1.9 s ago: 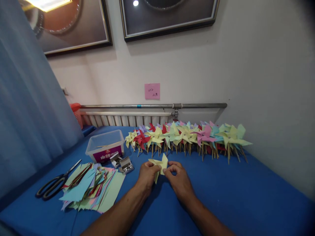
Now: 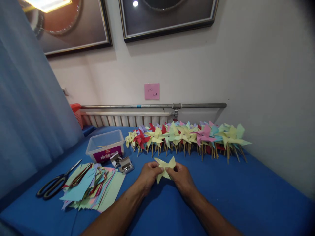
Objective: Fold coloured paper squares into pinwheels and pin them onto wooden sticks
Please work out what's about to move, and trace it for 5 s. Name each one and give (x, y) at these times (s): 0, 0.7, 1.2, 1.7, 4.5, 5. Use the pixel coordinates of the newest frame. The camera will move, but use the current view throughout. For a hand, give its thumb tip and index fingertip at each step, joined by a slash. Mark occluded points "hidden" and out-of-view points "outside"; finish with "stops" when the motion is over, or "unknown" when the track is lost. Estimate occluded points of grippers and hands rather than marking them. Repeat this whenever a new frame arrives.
pale yellow paper pinwheel: (164, 168) (165, 169) (169, 166) (169, 167) (173, 164) (170, 165)
left hand: (167, 168)/(163, 170) (167, 169)/(161, 170) (141, 157)/(141, 159) (126, 168)/(125, 169) (154, 175)/(158, 178) (161, 165)/(161, 166)
right hand: (165, 167)/(163, 166) (164, 168)/(162, 166) (168, 165)/(167, 165) (168, 166)/(167, 166) (172, 162)/(171, 163) (169, 163)/(169, 163)

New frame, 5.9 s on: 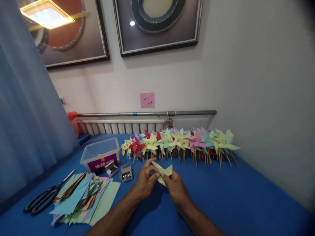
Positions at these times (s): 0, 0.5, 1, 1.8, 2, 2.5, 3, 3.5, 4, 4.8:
pale yellow paper pinwheel: (163, 172) (163, 174) (163, 173) (162, 173) (162, 173) (162, 173) (162, 173) (162, 172) (160, 174) (159, 178)
left hand: (158, 174)/(159, 176) (158, 174)/(159, 176) (157, 173)/(158, 177) (156, 173)/(157, 177) (156, 173)/(157, 177) (156, 173)/(157, 177) (156, 173)/(157, 177) (157, 171)/(155, 170) (160, 171)/(155, 174) (161, 176)/(162, 175)

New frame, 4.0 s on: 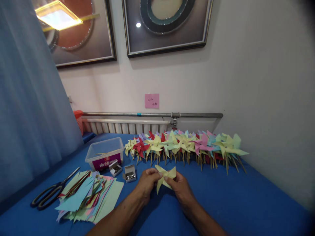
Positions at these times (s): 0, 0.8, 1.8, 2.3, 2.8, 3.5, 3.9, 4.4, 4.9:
pale yellow paper pinwheel: (164, 176) (164, 180) (164, 179) (164, 180) (164, 179) (176, 171) (176, 171) (169, 174) (169, 175)
left hand: (165, 174)/(159, 177) (166, 179)/(166, 178) unknown
right hand: (163, 175)/(164, 173) (160, 177)/(162, 173) (162, 178)/(164, 176) (163, 178)/(164, 177) (164, 177)/(164, 175) (173, 169)/(176, 169) (172, 170)/(176, 169) (167, 173)/(170, 172) (167, 174)/(169, 173)

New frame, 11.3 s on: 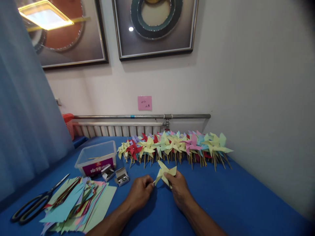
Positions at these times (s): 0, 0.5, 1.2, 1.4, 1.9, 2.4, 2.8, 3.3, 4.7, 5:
pale yellow paper pinwheel: (165, 173) (166, 169) (158, 161) (158, 161) (158, 161) (160, 162) (164, 168) (162, 166) stops
thin wooden stick: (154, 182) (157, 182) (153, 175) (152, 174) (153, 174) (154, 176) (156, 180) stops
small metal pin: hidden hidden (158, 161) (158, 161) (158, 161) (160, 162) (164, 168) (162, 166) stops
right hand: (163, 171)/(165, 170) (165, 168)/(166, 167) (157, 175)/(155, 172) (164, 167)/(163, 166) (166, 167)/(163, 166) (169, 164)/(168, 162) (173, 161)/(171, 168) (171, 162)/(172, 165) (176, 159)/(174, 167) (171, 162)/(173, 164)

